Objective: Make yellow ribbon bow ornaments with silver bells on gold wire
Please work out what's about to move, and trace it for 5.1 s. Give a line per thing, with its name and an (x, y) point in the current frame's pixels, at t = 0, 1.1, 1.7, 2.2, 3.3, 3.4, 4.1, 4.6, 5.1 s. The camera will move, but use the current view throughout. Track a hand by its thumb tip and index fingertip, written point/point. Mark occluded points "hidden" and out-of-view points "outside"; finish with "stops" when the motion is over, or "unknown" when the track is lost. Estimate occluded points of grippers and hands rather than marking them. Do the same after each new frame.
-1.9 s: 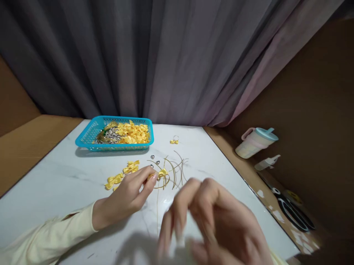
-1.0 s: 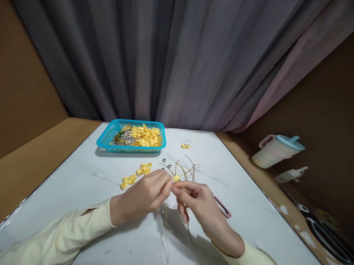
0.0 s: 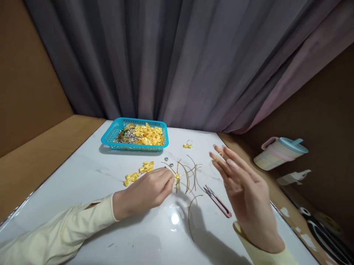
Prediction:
yellow ribbon bow with silver bell on gold wire: (176, 177) (173, 172) (174, 176) (180, 196) (183, 203) (183, 204) (184, 203) (180, 189) (177, 177)
sewing needle with yellow thread: (213, 158) (218, 175) (234, 183) (195, 195) (181, 192) (180, 192) (181, 190) (176, 185) (187, 178)
left hand: (172, 179)/(170, 190) (169, 175)/(164, 185) (170, 179)/(166, 190) (176, 193)/(166, 203) (177, 203)/(170, 215) (178, 203)/(170, 217) (178, 202)/(170, 216) (176, 195)/(171, 205) (171, 182)/(174, 189)
right hand: (227, 161)/(225, 149) (216, 177)/(215, 170) (229, 184)/(231, 178) (214, 193)/(198, 198) (197, 190)/(188, 198) (196, 190)/(189, 197) (193, 190)/(194, 199) (181, 184)/(190, 197) (191, 178)/(186, 179)

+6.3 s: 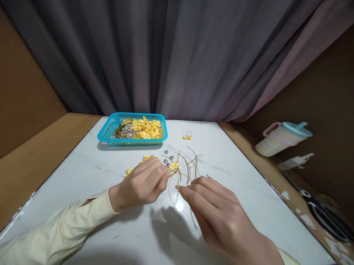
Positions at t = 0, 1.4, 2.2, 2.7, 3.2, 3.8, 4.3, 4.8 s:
yellow ribbon bow with silver bell on gold wire: (173, 168) (162, 151) (160, 149) (163, 155) (167, 161) (175, 174) (175, 176) (177, 179)
sewing needle with yellow thread: (177, 186) hidden hidden hidden (163, 233) (182, 181) stops
left hand: (167, 173)/(171, 181) (157, 155)/(159, 162) (156, 146)/(154, 158) (162, 150)/(154, 164) (165, 156)/(160, 170) (169, 174)/(169, 186) (169, 176)/(168, 188) (172, 178)/(168, 192)

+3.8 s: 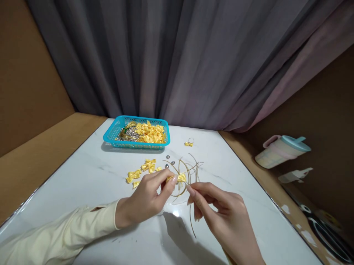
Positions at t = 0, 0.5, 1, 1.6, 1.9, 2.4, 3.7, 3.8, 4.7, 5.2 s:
yellow ribbon bow with silver bell on gold wire: (179, 178) (179, 180) (181, 183) (186, 195) (184, 186) (180, 182) (178, 174) (178, 176) (182, 180) (178, 170)
sewing needle with yellow thread: (186, 185) (185, 186) (187, 185) (194, 199) (200, 205) (176, 206) (190, 221) (199, 213) (190, 188) (168, 210)
left hand: (174, 178)/(173, 190) (173, 180)/(172, 191) (176, 182)/(172, 195) (182, 189)/(174, 203) (181, 179)/(175, 196) (176, 183)/(174, 195) (173, 171)/(171, 183) (174, 172)/(171, 186) (180, 174)/(174, 190) (173, 166)/(172, 181)
right hand: (193, 189)/(187, 197) (191, 190)/(187, 199) (191, 189)/(187, 196) (197, 198)/(200, 203) (200, 209)/(205, 218) (178, 202)/(177, 217) (198, 222)/(194, 236) (205, 211)/(202, 227) (196, 191)/(192, 202) (180, 213)/(171, 219)

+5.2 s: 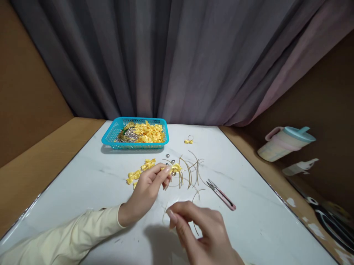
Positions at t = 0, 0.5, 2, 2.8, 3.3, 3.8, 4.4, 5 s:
yellow ribbon bow with silver bell on gold wire: (175, 169) (167, 158) (174, 166) (177, 170) (178, 171) (177, 172) (177, 172) (178, 175)
sewing needle with yellow thread: (166, 211) (172, 207) (192, 192) (184, 179) (182, 177) (183, 177) (183, 178) (184, 181)
left hand: (170, 166)/(169, 181) (164, 157)/(164, 168) (170, 162)/(164, 179) (171, 166)/(167, 183) (173, 166)/(167, 182) (175, 169)/(162, 181) (173, 169)/(164, 182) (175, 169)/(166, 185)
right hand: (178, 213)/(170, 220) (180, 212)/(176, 207) (199, 191)/(193, 203) (189, 184)/(189, 199) (188, 183)/(186, 194) (191, 182)/(184, 189) (190, 183)/(184, 194) (190, 185)/(188, 197)

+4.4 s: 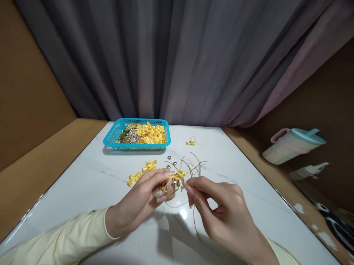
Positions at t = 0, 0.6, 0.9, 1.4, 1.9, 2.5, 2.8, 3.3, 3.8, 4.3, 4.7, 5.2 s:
yellow ribbon bow with silver bell on gold wire: (178, 176) (179, 179) (180, 182) (180, 183) (179, 181) (177, 179) (177, 178) (177, 178) (177, 175) (178, 178) (180, 182) (183, 185)
sewing needle with yellow thread: (184, 183) (185, 186) (185, 190) (185, 188) (183, 186) (181, 185) (181, 184) (181, 183) (181, 181) (182, 183) (184, 187) (188, 191)
left hand: (174, 173)/(164, 187) (175, 174)/(166, 190) (176, 177)/(169, 196) (176, 182)/(172, 197) (173, 180)/(171, 194) (170, 180)/(171, 193) (170, 178)/(170, 193) (170, 176)/(171, 193) (170, 172)/(168, 190) (171, 176)/(171, 193) (174, 181)/(172, 197) (176, 185)/(174, 200)
right hand: (192, 189)/(185, 200) (191, 190)/(189, 203) (190, 192)/(190, 208) (187, 192)/(191, 211) (184, 187)/(186, 206) (180, 187)/(183, 203) (179, 184)/(181, 201) (178, 184)/(180, 198) (180, 182)/(181, 195) (182, 184)/(185, 203) (189, 189)/(186, 206) (197, 198)/(195, 214)

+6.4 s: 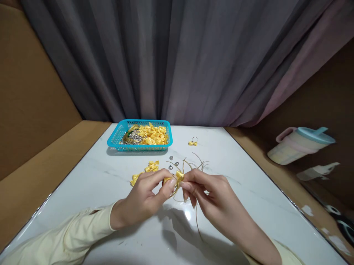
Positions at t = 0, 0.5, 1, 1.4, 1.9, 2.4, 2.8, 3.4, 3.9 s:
yellow ribbon bow with silver bell on gold wire: (178, 178) (183, 195) (184, 199) (187, 202) (188, 202) (188, 201) (185, 197) (187, 204) (184, 207)
sewing needle with yellow thread: (181, 181) (174, 185) (286, 154) (249, 157) (192, 171) (192, 182) (203, 175) (215, 191) (221, 197)
left hand: (172, 180)/(170, 193) (178, 190)/(171, 201) (179, 198)/(171, 207) (182, 199)/(173, 211) (181, 199)/(173, 213) (182, 198)/(175, 212) (181, 192)/(174, 206) (181, 204)/(173, 222) (180, 204)/(169, 215)
right hand: (184, 180)/(188, 196) (175, 183)/(189, 199) (300, 137)/(278, 151) (236, 132)/(247, 139) (195, 160)/(193, 147) (197, 186)/(189, 179) (207, 174)/(203, 167) (220, 176)/(219, 169) (218, 178)/(221, 166)

